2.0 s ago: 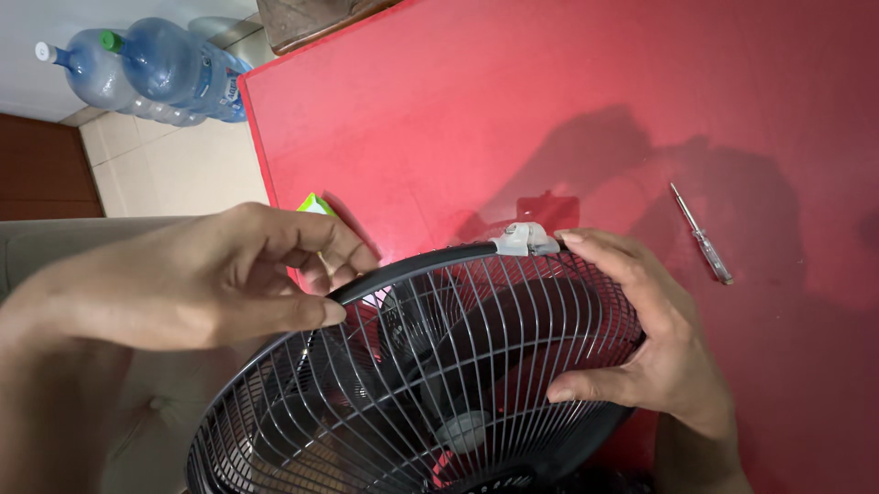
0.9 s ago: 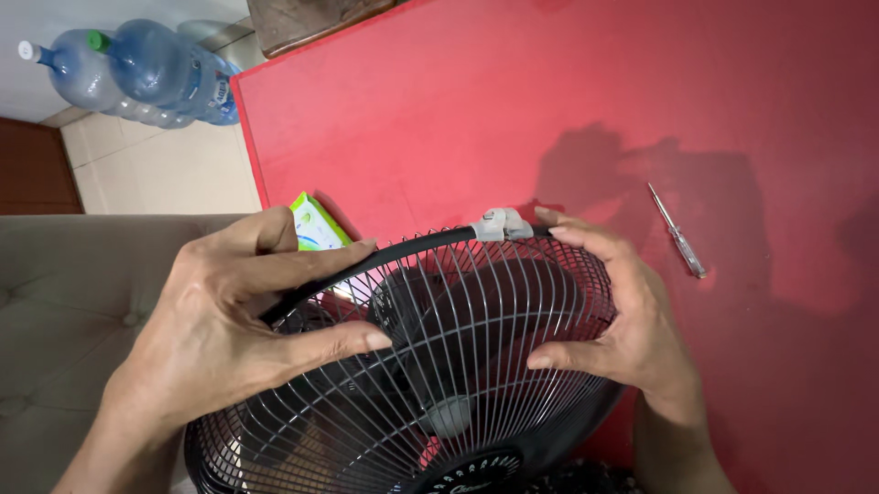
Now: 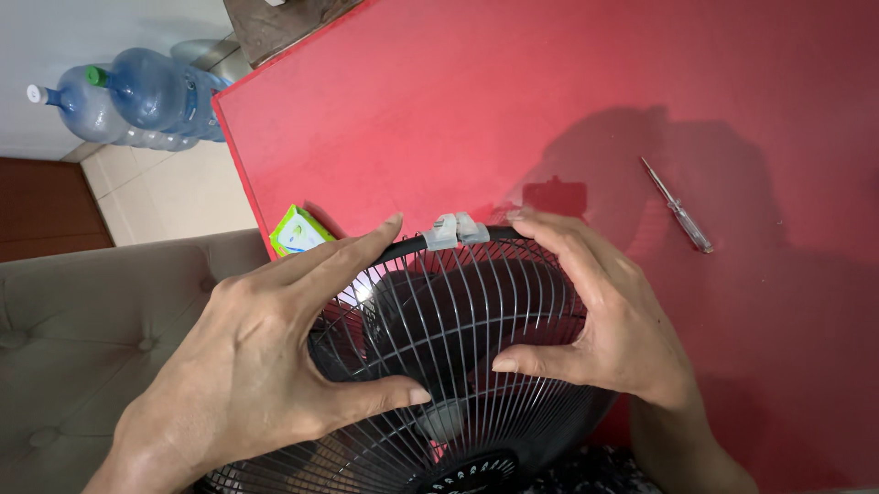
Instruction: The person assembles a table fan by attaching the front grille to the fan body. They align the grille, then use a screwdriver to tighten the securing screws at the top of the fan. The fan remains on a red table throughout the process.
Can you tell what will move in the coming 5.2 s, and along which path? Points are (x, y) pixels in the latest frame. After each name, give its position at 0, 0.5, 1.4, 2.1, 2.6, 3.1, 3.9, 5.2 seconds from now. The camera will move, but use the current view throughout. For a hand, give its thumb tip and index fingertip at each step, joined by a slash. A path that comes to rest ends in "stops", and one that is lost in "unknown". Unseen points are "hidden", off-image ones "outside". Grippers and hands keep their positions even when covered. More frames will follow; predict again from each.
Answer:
black table fan with wire grille: (433, 377) (434, 381) (402, 417) (420, 401) (412, 396) (386, 439) (422, 421) (424, 425)
left hand: (416, 402)/(392, 223) (416, 409)/(363, 233) (425, 403)/(339, 270) (418, 462)/(361, 227) (386, 417)/(365, 244) (363, 354)/(341, 245) outside outside
right hand: (495, 370)/(521, 223) (497, 380)/(519, 229) (504, 366)/(519, 229) (501, 369)/(515, 219) (490, 342)/(509, 214) (523, 363)/(566, 248) (592, 264)/(598, 234) (559, 241)/(608, 183)

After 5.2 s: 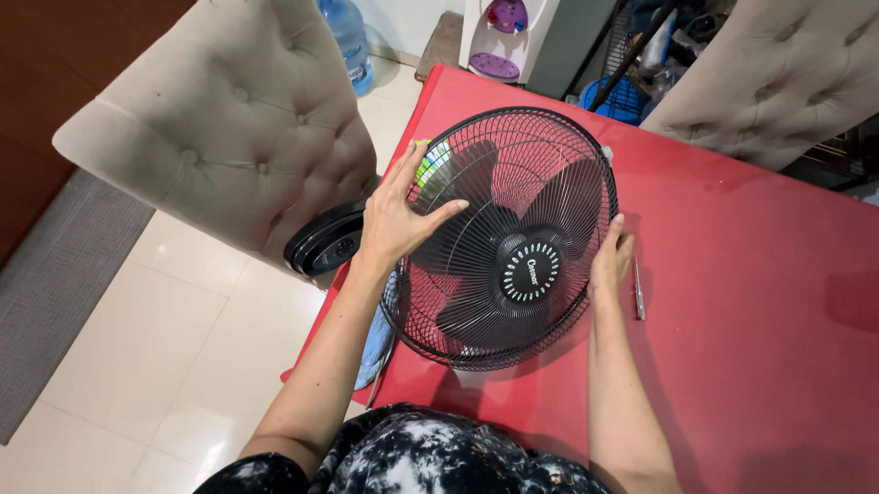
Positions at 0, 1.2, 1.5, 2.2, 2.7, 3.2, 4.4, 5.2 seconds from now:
black table fan with wire grille: (494, 240) (497, 227) (497, 229) (493, 226) (488, 211) stops
left hand: (464, 208)/(420, 138) (381, 270)/(377, 254) (379, 272)/(376, 259) (422, 306)/(368, 254) (436, 297)/(359, 248) (434, 283)/(354, 247) (445, 285)/(365, 248) (441, 283)/(364, 245)
right hand: (620, 219)/(632, 235) (623, 212)/(615, 229) (627, 206)/(609, 222) (625, 194)/(604, 214) (606, 207)/(599, 209) (599, 217)/(605, 203) (610, 219)/(620, 210) (617, 225)/(614, 219)

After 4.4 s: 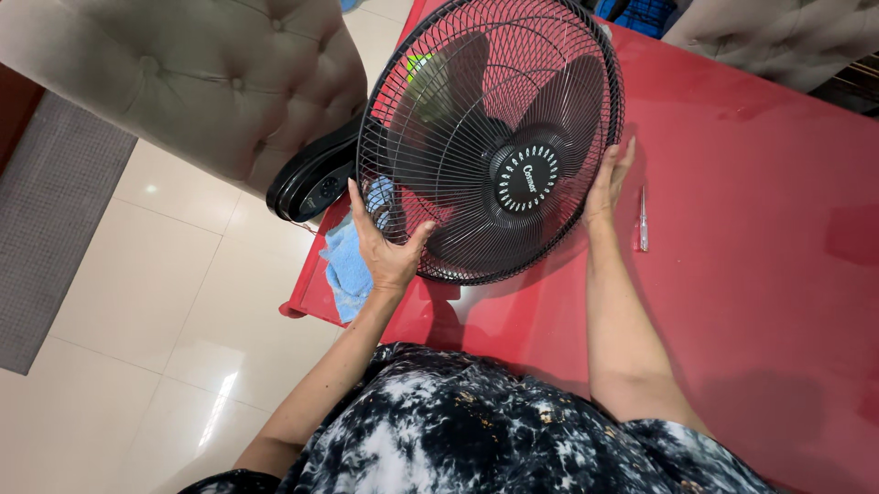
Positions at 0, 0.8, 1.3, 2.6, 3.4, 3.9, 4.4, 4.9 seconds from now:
black table fan with wire grille: (486, 139) (487, 141) (488, 142) (506, 164) (506, 161) (501, 164) stops
left hand: (437, 223)/(346, 183) (433, 222)/(346, 180) (432, 219)/(343, 176) (432, 230)/(367, 172) (434, 229)/(363, 170) (433, 233)/(366, 171) (430, 232)/(365, 178) (425, 228)/(361, 177)
right hand: (617, 151)/(628, 143) (624, 159)/(619, 155) (622, 163)/(618, 158) (633, 203)/(636, 204) (642, 208)/(632, 192) (642, 223)/(629, 216) (640, 216)/(631, 204) (630, 216)/(636, 212)

